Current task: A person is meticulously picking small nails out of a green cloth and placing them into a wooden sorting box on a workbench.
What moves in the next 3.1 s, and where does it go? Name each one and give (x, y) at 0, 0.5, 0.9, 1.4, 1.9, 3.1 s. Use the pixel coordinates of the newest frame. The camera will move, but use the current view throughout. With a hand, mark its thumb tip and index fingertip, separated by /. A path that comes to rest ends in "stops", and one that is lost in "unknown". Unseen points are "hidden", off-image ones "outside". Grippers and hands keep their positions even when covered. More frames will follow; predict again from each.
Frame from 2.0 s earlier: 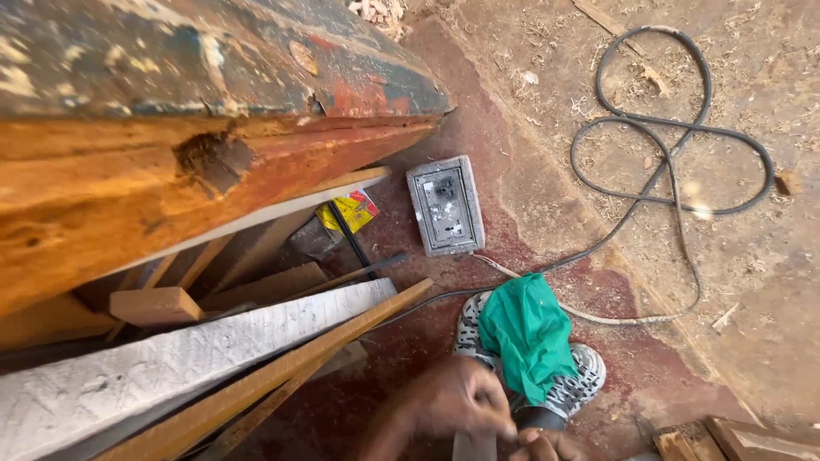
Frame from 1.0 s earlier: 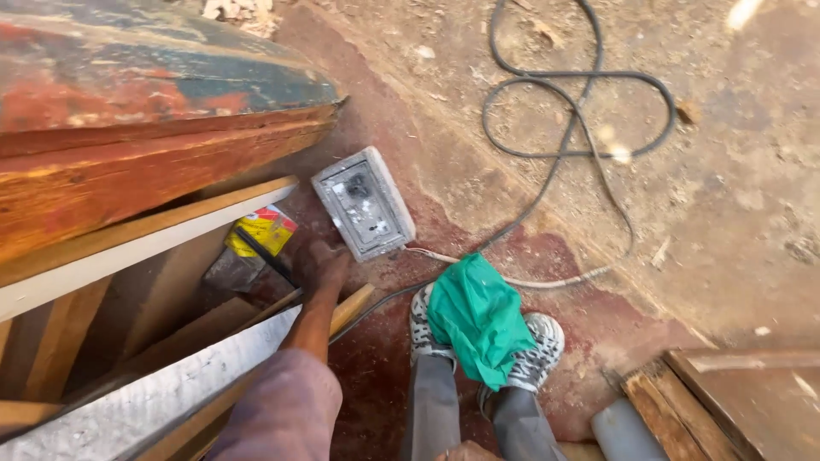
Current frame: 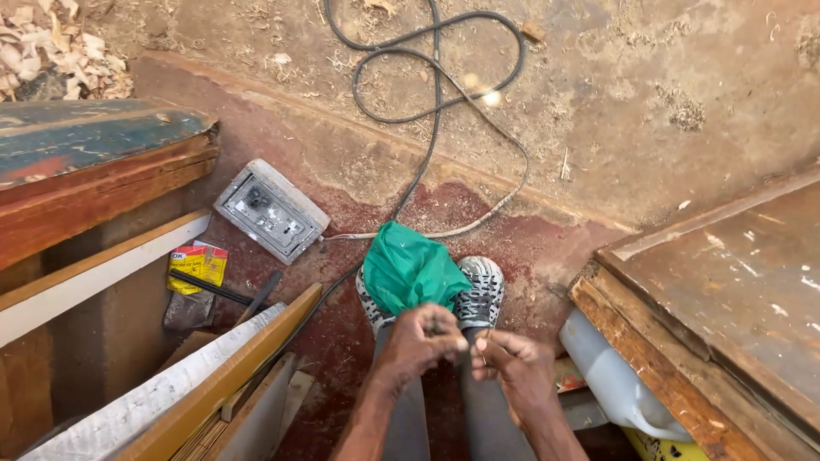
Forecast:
green cloth bag of nails: (409, 271) (411, 271) (408, 265) (403, 272) (406, 264) (443, 265)
left hand: (464, 340)/(454, 325) (413, 292)/(407, 286) (394, 266)/(400, 256) (392, 240)/(395, 233) (407, 204)/(404, 189) (353, 261)/(354, 264)
right hand: (478, 340)/(476, 335) (468, 314)/(468, 312) (442, 277)/(443, 271) (440, 285)/(433, 282) (456, 276)/(444, 288) (491, 288)/(494, 291)

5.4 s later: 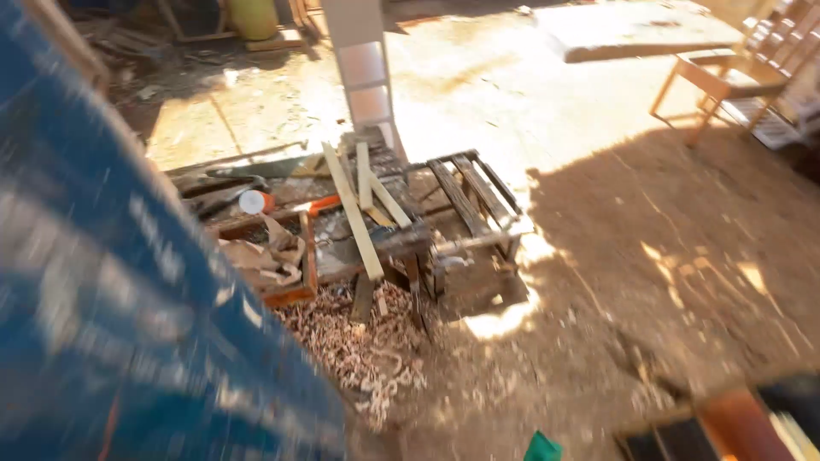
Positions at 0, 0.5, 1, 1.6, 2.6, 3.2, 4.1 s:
green cloth bag of nails: hidden hidden (402, 255) (342, 219) (366, 203) (352, 221) (347, 220)

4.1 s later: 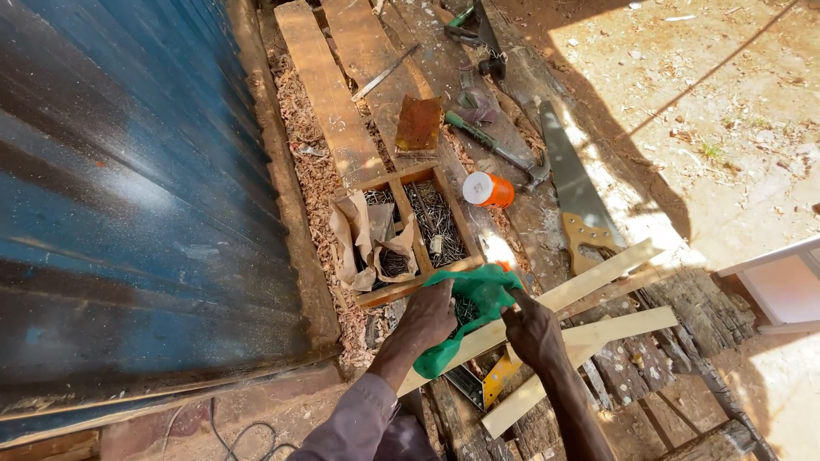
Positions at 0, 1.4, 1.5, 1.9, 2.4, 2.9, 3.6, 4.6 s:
green cloth bag of nails: (466, 314) (458, 333) (458, 332) (459, 338) (456, 334) (461, 333) (460, 331) (455, 329)
left hand: (451, 306)/(447, 275) (442, 338)/(438, 338) (435, 342)/(436, 343) (438, 347)/(439, 348) (433, 346)/(435, 353) (443, 329)/(456, 316) (449, 330)/(449, 341) (458, 362)/(462, 362)
right hand: (503, 308)/(503, 288) (497, 354)/(495, 348) (495, 352)/(492, 349) (485, 360)/(480, 360) (460, 354)/(451, 349) (505, 324)/(501, 306) (506, 348)/(501, 338) (467, 366)/(475, 388)

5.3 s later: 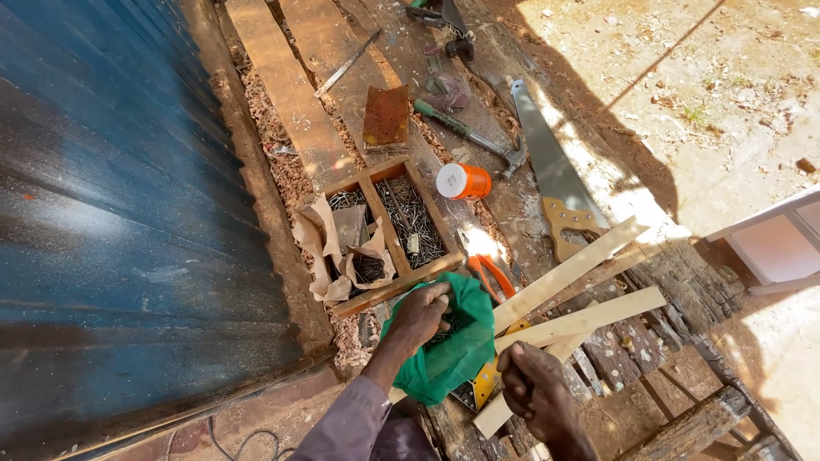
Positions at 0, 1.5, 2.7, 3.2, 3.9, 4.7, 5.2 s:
left hand: (445, 297)/(451, 283) (456, 328)/(447, 330) (433, 334)/(437, 332) (437, 331)/(439, 340) (453, 327)/(448, 331) (427, 314)/(422, 338) (420, 309)/(435, 306)
right hand: (517, 351)/(503, 372) (471, 326)/(483, 346) (481, 322)/(480, 333) (478, 317)/(492, 338) stops

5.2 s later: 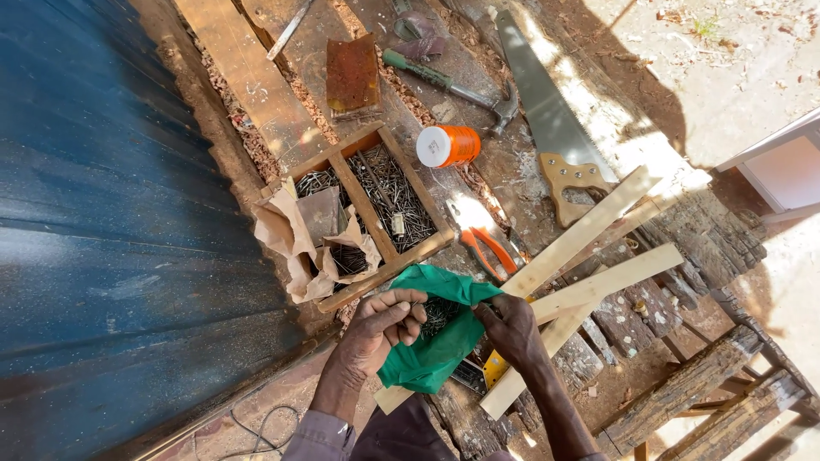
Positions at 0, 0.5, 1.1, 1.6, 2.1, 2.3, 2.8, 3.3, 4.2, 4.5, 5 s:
left hand: (407, 306)/(425, 298) (406, 296)/(430, 292) (452, 323)/(461, 335) (510, 385)/(497, 390) (405, 300)/(412, 279) (408, 295)/(417, 273) (434, 306)/(436, 295) (448, 314)/(451, 302) (433, 319)/(434, 319) (457, 306)/(456, 304) (446, 328)/(430, 339)
right hand: (475, 305)/(490, 326) (481, 296)/(476, 291) (495, 311)/(462, 340) (498, 336)/(491, 361) (489, 321)/(475, 340) (490, 299)/(471, 323) (483, 295)/(495, 280) (490, 288)/(493, 302) (493, 290)/(483, 293) (491, 290)/(483, 293) (497, 293)/(488, 293)

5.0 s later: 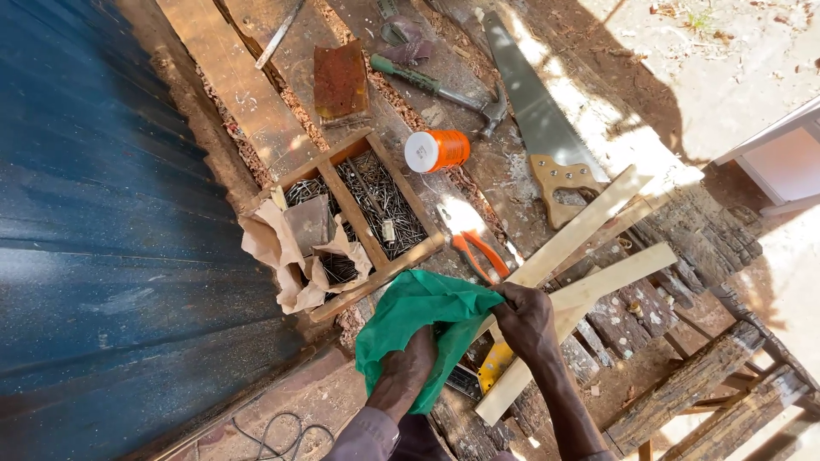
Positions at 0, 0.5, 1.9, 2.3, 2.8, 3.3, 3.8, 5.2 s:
green cloth bag of nails: (423, 333) (422, 335) (429, 315) (421, 313) (424, 316) (423, 317) (420, 322) (401, 327)
left hand: (441, 333)/(426, 344) (426, 338)/(431, 345) (423, 288)/(423, 287) (414, 296)/(412, 301) (417, 310)/(429, 293) (410, 308)/(422, 307) (413, 336)/(421, 328) (473, 385)/(473, 383)
right hand: (489, 299)/(480, 299) (483, 298)/(474, 302) (495, 299)/(503, 316) (487, 291)/(485, 302) (488, 295)/(487, 304) (492, 299)/(490, 308) (490, 300)/(486, 301) (480, 337)/(481, 375)

